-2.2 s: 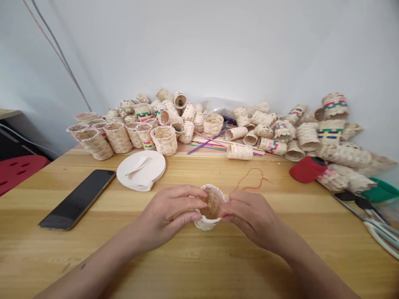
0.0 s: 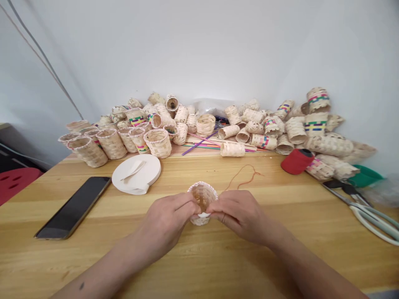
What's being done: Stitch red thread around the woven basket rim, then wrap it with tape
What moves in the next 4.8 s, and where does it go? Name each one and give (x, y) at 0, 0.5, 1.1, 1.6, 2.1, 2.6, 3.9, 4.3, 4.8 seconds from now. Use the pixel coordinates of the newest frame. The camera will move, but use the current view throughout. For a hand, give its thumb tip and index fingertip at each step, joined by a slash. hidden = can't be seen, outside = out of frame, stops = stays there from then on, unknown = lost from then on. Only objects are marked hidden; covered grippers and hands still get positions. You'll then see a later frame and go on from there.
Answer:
small woven basket with red-stitched rim: (202, 203) (203, 199) (201, 199) (198, 197) (199, 197) (196, 196) (192, 194) (191, 193) (189, 189)
red thread with needle: (244, 175) (244, 175) (244, 175) (246, 175) (244, 175) (241, 184) (238, 179) stops
left hand: (194, 211)/(197, 219) (203, 215)/(209, 216) (200, 208)/(207, 210) (195, 200)/(198, 203) (198, 206)/(205, 201) (198, 207)/(206, 206) (193, 198)/(198, 199) (193, 200)/(198, 200) (194, 205)/(198, 205)
right hand: (213, 214)/(209, 214) (216, 209)/(212, 210) (216, 206)/(209, 207) (218, 197)/(212, 189) (212, 196)/(213, 200) (210, 225)/(206, 231) (211, 201)/(205, 203) (209, 203)/(203, 204) (207, 206)/(205, 212)

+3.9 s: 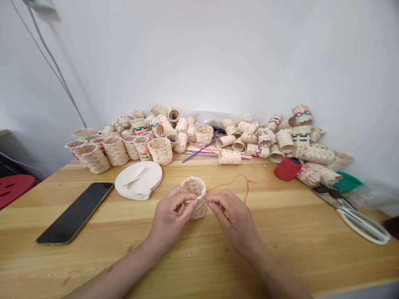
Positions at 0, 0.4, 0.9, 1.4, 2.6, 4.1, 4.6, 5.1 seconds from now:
small woven basket with red-stitched rim: (195, 197) (194, 196) (193, 191) (194, 192) (195, 192) (183, 186) (167, 180) (177, 175)
red thread with needle: (236, 184) (235, 182) (234, 185) (235, 185) (235, 185) (242, 185) (234, 192) (226, 199)
left hand: (196, 200)/(200, 201) (196, 202)/(200, 202) (197, 206)/(201, 206) (199, 208)/(202, 212) (199, 208)/(204, 208) (196, 205)/(199, 205) (179, 187)/(179, 195) (181, 187)/(186, 187)
right hand: (212, 203)/(207, 205) (210, 205)/(205, 206) (209, 208)/(207, 214) (210, 208)/(208, 214) (207, 208)/(207, 210) (200, 188)/(196, 194) unknown

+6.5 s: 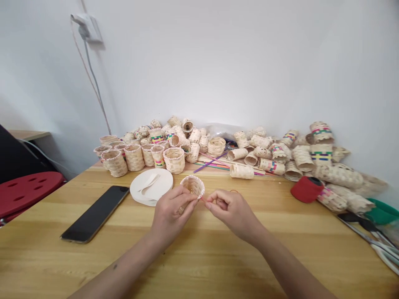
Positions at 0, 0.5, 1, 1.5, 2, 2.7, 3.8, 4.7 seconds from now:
small woven basket with red-stitched rim: (193, 188) (192, 189) (194, 191) (185, 186) (200, 204) (204, 211) (199, 196) (197, 197)
red thread with needle: (204, 200) (212, 203) (220, 204) (219, 208) (248, 193) (245, 203) (243, 202) (241, 202)
left hand: (196, 201)/(200, 201) (195, 200)/(199, 199) (197, 201)/(202, 201) (192, 197)/(195, 199) (199, 203)/(203, 204) (203, 206)/(206, 210) (202, 207)/(206, 206) (202, 211)/(206, 213)
right hand: (207, 206)/(208, 213) (227, 196)/(223, 185) (211, 212)/(210, 215) (237, 221)/(236, 229) (289, 176)/(282, 182) (214, 208)/(210, 210) (213, 209)/(209, 212) (210, 212)/(210, 219)

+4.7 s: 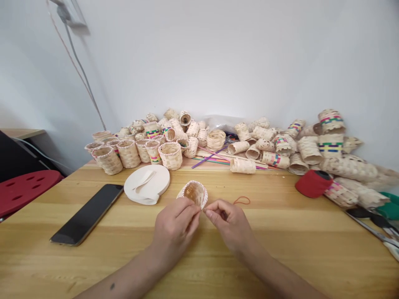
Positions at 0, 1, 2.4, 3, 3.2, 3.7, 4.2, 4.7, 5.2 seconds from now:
small woven basket with red-stitched rim: (193, 195) (197, 194) (197, 203) (211, 227) (198, 221) (193, 211) (188, 194) (197, 197) (201, 215)
red thread with needle: (241, 200) (218, 212) hidden (237, 210) (219, 226) (207, 203) (202, 215) (210, 234) (214, 225)
left hand: (198, 211)/(203, 213) (198, 210)/(204, 208) (214, 229)/(213, 229) (203, 230)/(209, 240) (196, 215)/(204, 222) (193, 201)/(202, 196) (188, 196)/(195, 197) (194, 203)/(200, 207) (200, 211)/(209, 214)
right hand: (206, 211)/(206, 219) (217, 195)/(215, 186) (220, 198)/(222, 210) (263, 140)/(259, 153) (260, 127)/(260, 139) (204, 201)/(205, 200) (206, 233)/(214, 239) (263, 263)/(247, 233) (215, 216)/(212, 219)

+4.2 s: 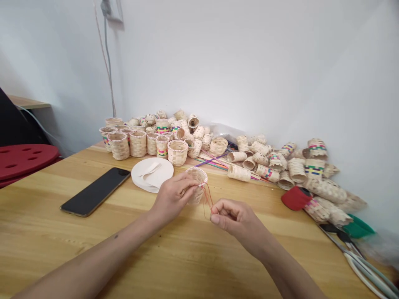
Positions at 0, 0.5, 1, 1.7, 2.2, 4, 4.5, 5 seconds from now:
small woven basket with red-stitched rim: (196, 185) (203, 189) (206, 203) (208, 199) (209, 198) (249, 176) (225, 191) (208, 209)
red thread with needle: (208, 203) (217, 215) (214, 214) (209, 205) (208, 207) (212, 198) (234, 196) (217, 217)
left hand: (197, 187)/(201, 188) (201, 194)/(205, 198) (206, 200)/(212, 204) (202, 192)/(201, 200) (207, 200)/(208, 206) unknown
right hand: (210, 216)/(215, 223) (256, 235)/(246, 216) (217, 207)/(213, 210) (216, 202)/(212, 204) (213, 207)/(208, 207) (260, 180)/(255, 182) (239, 194)/(233, 196) (222, 210)/(215, 215)

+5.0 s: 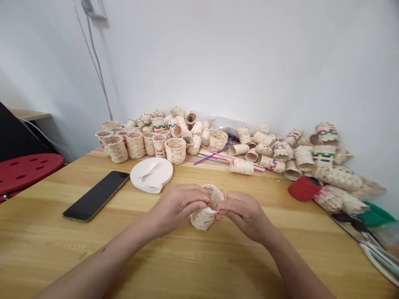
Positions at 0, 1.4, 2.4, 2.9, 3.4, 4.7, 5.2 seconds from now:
small woven basket with red-stitched rim: (206, 208) (206, 209) (205, 219) (202, 219) (201, 222) (208, 227) (207, 217)
red thread with needle: (216, 216) (216, 212) (220, 198) (224, 206) (208, 226) (228, 190) (230, 189)
left hand: (206, 204)/(213, 205) (212, 212)/(216, 215) (206, 218)/(208, 222) (205, 215)/(206, 217) (208, 221)/(210, 225) (209, 237)/(214, 240) (210, 223)/(214, 226)
right hand: (221, 208)/(215, 213) (219, 210)/(213, 213) (251, 170)/(250, 174) (266, 175)/(259, 173) (216, 217)/(221, 221) (236, 161)/(237, 162) (241, 157)/(240, 158)

